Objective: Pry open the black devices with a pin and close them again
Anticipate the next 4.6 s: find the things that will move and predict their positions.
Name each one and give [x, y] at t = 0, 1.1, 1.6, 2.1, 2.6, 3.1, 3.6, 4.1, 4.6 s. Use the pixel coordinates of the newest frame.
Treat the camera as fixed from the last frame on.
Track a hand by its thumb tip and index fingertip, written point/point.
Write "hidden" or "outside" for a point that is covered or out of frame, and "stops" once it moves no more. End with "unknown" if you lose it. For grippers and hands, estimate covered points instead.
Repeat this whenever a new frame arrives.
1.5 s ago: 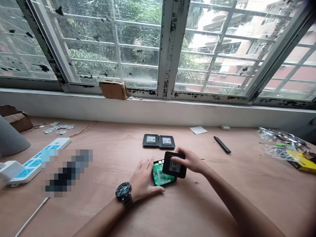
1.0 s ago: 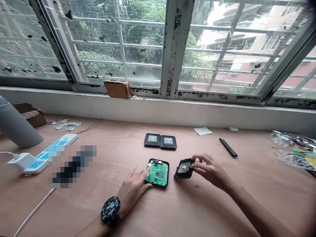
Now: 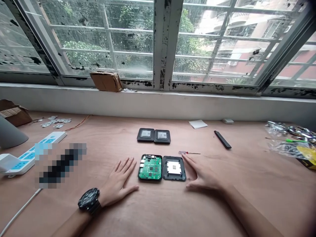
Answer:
black device lid with white label: [174, 168] [174, 168] [186, 165] [161, 159] [151, 169] [153, 169] [153, 171] [160, 168] [160, 168]
left hand: [137, 187]/[137, 161] [135, 188]/[138, 157] [146, 184]/[151, 154] [138, 159]/[140, 151] [136, 159]/[139, 154] [137, 159]/[139, 153] [137, 159]/[139, 155] [144, 169]/[149, 163] [150, 183]/[158, 178]
right hand: [188, 187]/[184, 154] [186, 189]/[182, 153] [194, 167]/[193, 143] [154, 172]/[154, 143] [145, 183]/[145, 156] [145, 184]/[146, 158] [144, 189]/[146, 159] [166, 191]/[165, 154] [164, 193]/[162, 160]

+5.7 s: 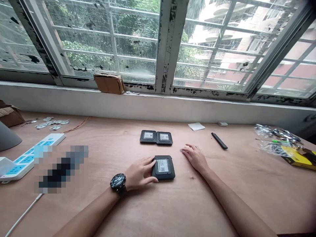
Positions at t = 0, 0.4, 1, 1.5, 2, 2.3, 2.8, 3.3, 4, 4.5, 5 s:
black device with green circuit board: [163, 170] [169, 175] [169, 175] [169, 175] [169, 175] [169, 175] [169, 175] [169, 175] [155, 170] [126, 147] [134, 135]
black device lid with white label: [163, 167] [169, 172] [169, 172] [169, 172] [169, 172] [169, 172] [169, 172] [169, 172] [154, 168] [126, 145] [134, 134]
black device with green circuit board: [164, 138] [164, 138] [164, 138] [164, 138] [164, 138] [164, 138] [164, 138] [164, 138] [164, 138] [164, 138] [168, 156]
black device lid with white label: [164, 137] [164, 137] [164, 137] [164, 137] [164, 137] [164, 137] [164, 137] [164, 137] [164, 137] [164, 137] [168, 154]
thin metal pin tool with red handle: [187, 153] [185, 153] [179, 154] [175, 157] [163, 155] [160, 156] [159, 156] [188, 142] [189, 155] [193, 155] [193, 155]
left hand: [156, 181]/[158, 162] [161, 188]/[163, 165] [153, 171]/[156, 165] [152, 169]/[155, 165] [145, 161]/[147, 158] [146, 163]/[149, 160] [146, 163]/[149, 160] [151, 175]/[165, 166] [165, 185]/[167, 167] [134, 152]/[135, 140] [145, 143]/[147, 136]
right hand: [184, 152]/[182, 151] [191, 147]/[187, 143] [184, 150]/[180, 148] [177, 154]/[175, 153] [165, 148]/[162, 146] [165, 148]/[163, 147] [162, 152]/[159, 152] [185, 142]/[189, 142] [182, 156]/[183, 157] [165, 149]/[164, 140] [167, 170]/[165, 159]

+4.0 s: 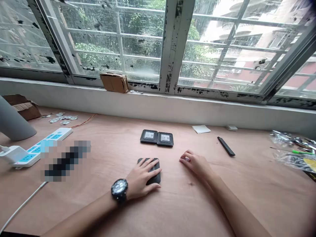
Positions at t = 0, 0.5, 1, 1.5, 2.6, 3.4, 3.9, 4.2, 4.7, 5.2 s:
black device with green circuit board: [151, 171] [125, 145] [134, 134] [145, 136] stops
black device lid with white label: [151, 169] [126, 143] [134, 133] [145, 135] stops
black device with green circuit board: [165, 139] [164, 139] [166, 157] [163, 167] [164, 170] [166, 175] stops
black device lid with white label: [165, 138] [165, 137] [166, 155] [164, 164] [164, 166] [167, 172] stops
black device with white label: [149, 136] [149, 136] [151, 136] [162, 140] stops
thin metal pin tool with red handle: [187, 159] [192, 160] [192, 160] [192, 160] [185, 158] [180, 155] [174, 156] [175, 158] [166, 157] [162, 157]
left hand: [159, 187]/[164, 170] [133, 151]/[135, 139] [145, 143]/[147, 135] [156, 146]/[158, 138] [163, 176]/[159, 156] [164, 184]/[164, 161] [163, 185]/[164, 161] [160, 187]/[162, 162] [151, 183]/[154, 156] [148, 178]/[151, 156]
right hand: [181, 159]/[182, 160] [164, 150]/[163, 141] [164, 172]/[163, 160] [163, 181]/[159, 171] [181, 158]/[183, 158] [186, 152]/[183, 147] [179, 153]/[175, 150] [178, 151]/[176, 149] [176, 149]/[171, 152] [168, 149]/[164, 153]

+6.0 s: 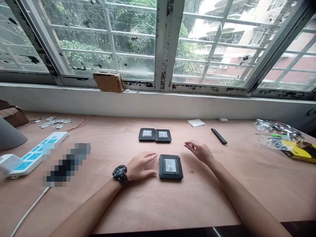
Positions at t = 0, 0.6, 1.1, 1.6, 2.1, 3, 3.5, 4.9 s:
black device with green circuit board: [171, 169] [170, 169] [168, 169] [167, 170] [157, 168] [152, 165] [163, 168] [163, 168]
black device lid with white label: [171, 166] [169, 165] [168, 166] [168, 165] [169, 166] [176, 162] [176, 163] [193, 160]
thin metal pin tool with red handle: [188, 144] [195, 152] stops
left hand: [157, 175]/[159, 154] [164, 182]/[164, 150] [164, 183]/[163, 150] [163, 184]/[162, 149] [161, 182]/[160, 149] [145, 176]/[144, 159] [138, 182]/[137, 159] [155, 178]/[158, 153]
right hand: [186, 146]/[185, 145] [173, 158]/[174, 157] [163, 162]/[172, 155] [163, 161]/[172, 157] [167, 159]/[172, 157] [189, 161]/[184, 163] [189, 159]/[184, 153] [200, 155]/[192, 137]

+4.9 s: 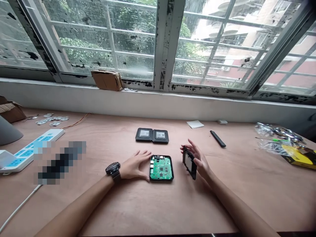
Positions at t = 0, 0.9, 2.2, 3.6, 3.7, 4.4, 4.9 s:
black device lid with white label: [189, 163] [155, 168] [157, 167] [161, 166] stops
left hand: [149, 180]/[154, 154] [142, 161]/[144, 152] [141, 161]/[143, 153] [150, 183]/[163, 180] [151, 184]/[165, 181] [149, 181]/[158, 180] [152, 179]/[154, 161]
right hand: [196, 158]/[189, 139] [150, 183]/[148, 157] [155, 185]/[151, 154] unknown

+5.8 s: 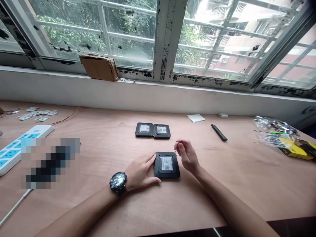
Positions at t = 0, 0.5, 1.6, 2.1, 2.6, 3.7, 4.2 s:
black device with green circuit board: [144, 130] [144, 130] [144, 130] [144, 130] [144, 130] [144, 130] [151, 130]
black device lid with white label: [144, 128] [144, 128] [144, 128] [144, 128] [144, 128] [144, 128] [151, 129]
black device with green circuit board: [167, 167] [167, 167] [167, 167] [167, 167] [166, 168] [122, 132] [132, 128]
black device lid with white label: [167, 164] [167, 164] [167, 164] [167, 164] [166, 166] [122, 130] [132, 127]
black device with white label: [162, 131] [162, 131] [162, 131] [162, 131] [162, 131] [164, 136] [168, 160]
thin metal pin tool with red handle: [176, 149] [176, 151] [161, 150] [189, 148] [190, 148] [197, 150] [197, 150]
left hand: [162, 183]/[160, 154] [159, 177]/[159, 154] [146, 160]/[149, 156] [146, 158]/[149, 152] [152, 178]/[165, 166] [136, 139]/[130, 123] [147, 139]/[146, 127]
right hand: [180, 145]/[177, 143] [177, 147]/[175, 146] [168, 140]/[171, 141] [186, 147]/[189, 148] [184, 148]/[187, 148] [162, 153]/[162, 139] [170, 186]/[166, 166]

